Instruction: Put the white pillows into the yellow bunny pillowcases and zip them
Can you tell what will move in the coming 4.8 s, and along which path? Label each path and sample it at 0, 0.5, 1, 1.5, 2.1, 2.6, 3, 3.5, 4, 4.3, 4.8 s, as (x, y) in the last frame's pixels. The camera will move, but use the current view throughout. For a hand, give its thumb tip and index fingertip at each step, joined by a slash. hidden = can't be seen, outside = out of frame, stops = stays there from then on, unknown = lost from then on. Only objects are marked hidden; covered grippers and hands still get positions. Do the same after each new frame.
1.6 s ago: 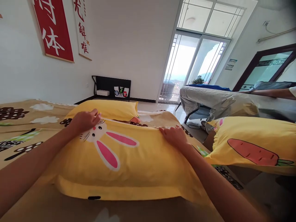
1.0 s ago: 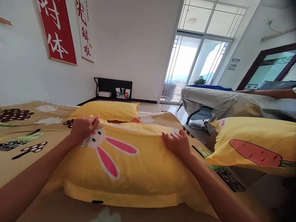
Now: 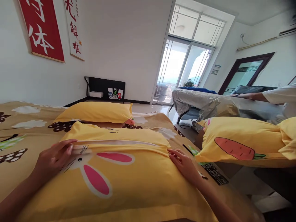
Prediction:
pillow in yellow bunny pillowcase: (118, 171) (120, 171) (109, 171) (109, 172) (114, 172) (114, 172) (118, 170) (117, 169) (117, 170) (116, 169) (117, 168)
left hand: (71, 148)/(75, 142) (76, 145)/(71, 149) (50, 160)/(51, 159) (40, 168)/(46, 166) (141, 147)/(138, 144) (150, 170)/(147, 173) (154, 151)/(155, 151) (146, 144)/(145, 143) (160, 180)/(156, 185) (175, 167)/(172, 166) (169, 155)/(166, 156)
right hand: (171, 153)/(166, 149) (169, 154)/(162, 152) (153, 157)/(144, 153) (158, 150)/(155, 143) (167, 156)/(167, 160) (173, 168)/(170, 165) (168, 155)/(160, 150) (165, 149)/(165, 149) (178, 166)/(174, 169) (179, 163)/(176, 169) (175, 163)/(173, 170)

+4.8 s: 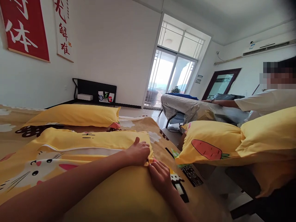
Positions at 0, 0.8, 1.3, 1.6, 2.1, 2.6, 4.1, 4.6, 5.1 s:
pillow in yellow bunny pillowcase: (88, 176) (90, 176) (89, 177) (89, 177) (94, 174) (94, 171) (83, 197) (91, 192) (98, 187)
right hand: (151, 166)/(149, 175) (151, 166)/(150, 175) (150, 167)/(148, 175) (149, 164)/(148, 170) (148, 155)/(146, 157) (149, 151)/(151, 156) unknown

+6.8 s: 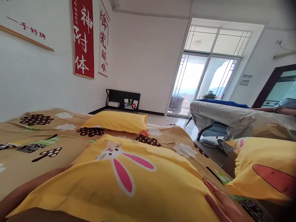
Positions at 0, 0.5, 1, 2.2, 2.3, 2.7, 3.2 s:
pillow in yellow bunny pillowcase: (127, 182) (138, 165) (144, 153) (146, 166) (146, 166) (146, 166) (144, 177)
right hand: (205, 193)/(199, 181) (211, 152)/(211, 154) (211, 149)/(205, 141) (245, 133)/(233, 147) (220, 142)/(219, 154) (187, 154)/(186, 161) unknown

